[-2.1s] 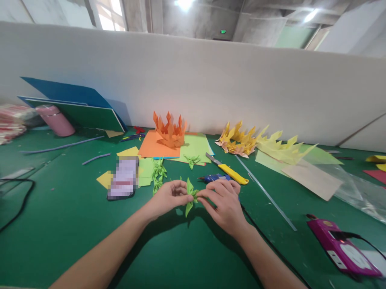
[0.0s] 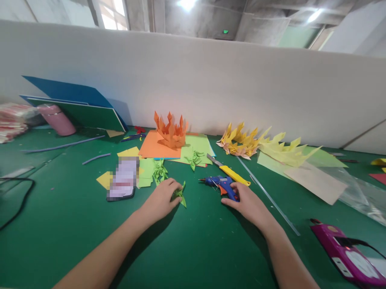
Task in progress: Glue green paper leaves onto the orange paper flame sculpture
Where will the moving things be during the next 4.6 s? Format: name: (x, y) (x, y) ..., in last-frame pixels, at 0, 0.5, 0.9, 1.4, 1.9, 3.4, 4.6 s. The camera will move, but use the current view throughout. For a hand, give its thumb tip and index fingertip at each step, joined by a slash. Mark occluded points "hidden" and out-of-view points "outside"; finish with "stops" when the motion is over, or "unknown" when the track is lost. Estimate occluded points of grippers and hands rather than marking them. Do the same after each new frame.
blue hot glue gun: (223, 185) (230, 173) (230, 179) (220, 189) (220, 190) (219, 191) (231, 173)
folded green paper leaf: (180, 194) (185, 188) (185, 186) (184, 184) (184, 184) (183, 184) (182, 180)
left hand: (180, 197)/(182, 193) (184, 190)/(185, 187) (187, 188)/(183, 184) (190, 187)/(184, 179) (187, 189)/(185, 177) (186, 190)/(185, 178) (185, 185)/(181, 175)
right hand: (222, 198)/(228, 189) (226, 187)/(227, 179) (223, 191)/(217, 193) (212, 201)/(213, 200) (213, 200)/(216, 204) (213, 199)/(217, 205) (231, 178)/(232, 188)

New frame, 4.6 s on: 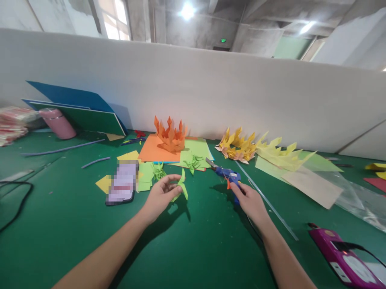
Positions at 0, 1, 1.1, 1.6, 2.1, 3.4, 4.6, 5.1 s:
folded green paper leaf: (182, 184) (190, 198) (190, 198) (190, 199) (191, 199) (188, 206) (191, 208) (190, 211)
left hand: (184, 189)/(181, 179) (189, 204)/(194, 187) (190, 204)/(194, 188) (192, 204)/(192, 190) (194, 207)/(193, 186) (194, 204)/(193, 193) (195, 213)/(194, 199) (194, 214)/(196, 202)
right hand: (230, 182)/(231, 193) (199, 204)/(193, 194) (200, 202)/(195, 197) (198, 202)/(195, 203) (198, 201)/(197, 203) (196, 204)/(196, 206) (198, 199)/(197, 205) (197, 203)/(196, 208)

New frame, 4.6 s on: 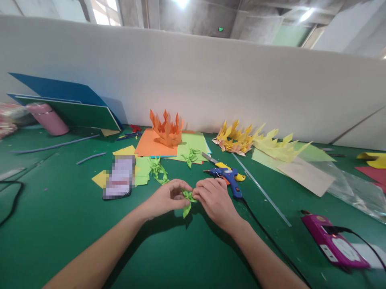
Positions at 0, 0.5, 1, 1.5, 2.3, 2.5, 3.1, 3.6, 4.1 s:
folded green paper leaf: (188, 201) (187, 203) (187, 205) (186, 204) (193, 196) (199, 185) (204, 179) (202, 156) (199, 158)
left hand: (192, 205)/(191, 192) (191, 206)/(193, 194) (192, 208)/(193, 194) (191, 207)/(194, 195) (189, 188)/(189, 186) (185, 187)/(184, 178) (183, 188)/(178, 177) (174, 174)/(172, 173) (159, 161)/(160, 165)
right hand: (195, 192)/(194, 198) (194, 195)/(193, 200) (193, 200)/(193, 204) (191, 201)/(193, 203) (199, 190)/(200, 197) (205, 185)/(204, 191) (204, 183)/(204, 189) (207, 150)/(206, 155) (194, 160)/(189, 159)

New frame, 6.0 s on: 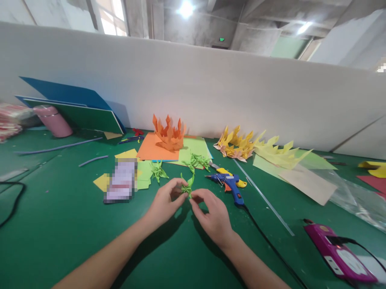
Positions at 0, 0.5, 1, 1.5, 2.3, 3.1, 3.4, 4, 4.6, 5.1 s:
blue hot glue gun: (230, 181) (229, 182) (234, 170) (223, 191) (219, 192) (220, 192) (219, 192) (228, 185) stops
folded green paper leaf: (188, 187) (183, 185) (183, 185) (182, 187) (184, 189) (183, 188) (183, 188) (181, 184) (185, 190) (189, 193)
left hand: (188, 194)/(187, 187) (185, 191)/(184, 182) (186, 189)/(182, 183) (185, 192)/(183, 183) (188, 194)/(183, 184) (188, 192)/(184, 183) (188, 192)/(184, 183) (184, 188)/(181, 180) (187, 193)/(186, 183) (191, 199)/(192, 189)
right hand: (192, 200)/(189, 197) (227, 188)/(234, 187) (230, 185)/(230, 180) (216, 202)/(214, 210) (215, 200)/(217, 211) (215, 200)/(217, 210) (214, 200)/(216, 209) (222, 191)/(228, 188) (224, 183)/(230, 191) (190, 209)/(195, 205)

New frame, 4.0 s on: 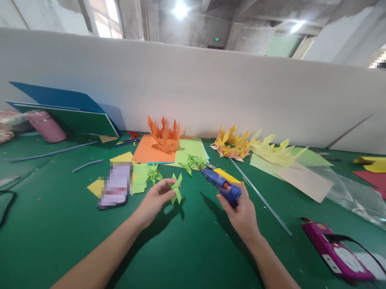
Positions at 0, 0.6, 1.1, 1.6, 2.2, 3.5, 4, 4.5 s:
folded green paper leaf: (176, 187) (181, 193) (185, 196) (187, 199) stops
left hand: (180, 192)/(177, 183) (183, 196)/(182, 186) (188, 202)/(188, 192) (186, 203)/(190, 199) (185, 204)/(190, 204) (187, 206)/(189, 204) (186, 205)/(189, 201) (192, 207)/(187, 198)
right hand: (218, 193)/(224, 189) (221, 185)/(228, 192) (186, 213)/(192, 209) (195, 203)/(192, 198) (193, 204)/(187, 199) (193, 203)/(192, 209) (192, 203)/(194, 208) (193, 204)/(191, 202)

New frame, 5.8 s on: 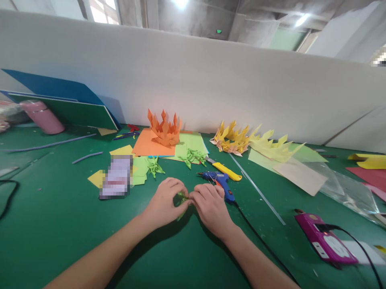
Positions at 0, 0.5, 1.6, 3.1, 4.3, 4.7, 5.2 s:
folded green paper leaf: (183, 200) (183, 202) (182, 200) (189, 191) (188, 194) (188, 190) (181, 187)
left hand: (189, 200)/(187, 200) (184, 204)/(188, 201) (183, 200)/(187, 198) (183, 191)/(185, 195) (184, 192)/(187, 195) (183, 188)/(184, 188) (179, 184)/(177, 183)
right hand: (191, 196)/(190, 201) (192, 200)/(191, 202) (190, 196)/(190, 201) (191, 198)/(196, 187) (191, 199)/(200, 184) (190, 200)/(198, 182) (187, 204)/(195, 188)

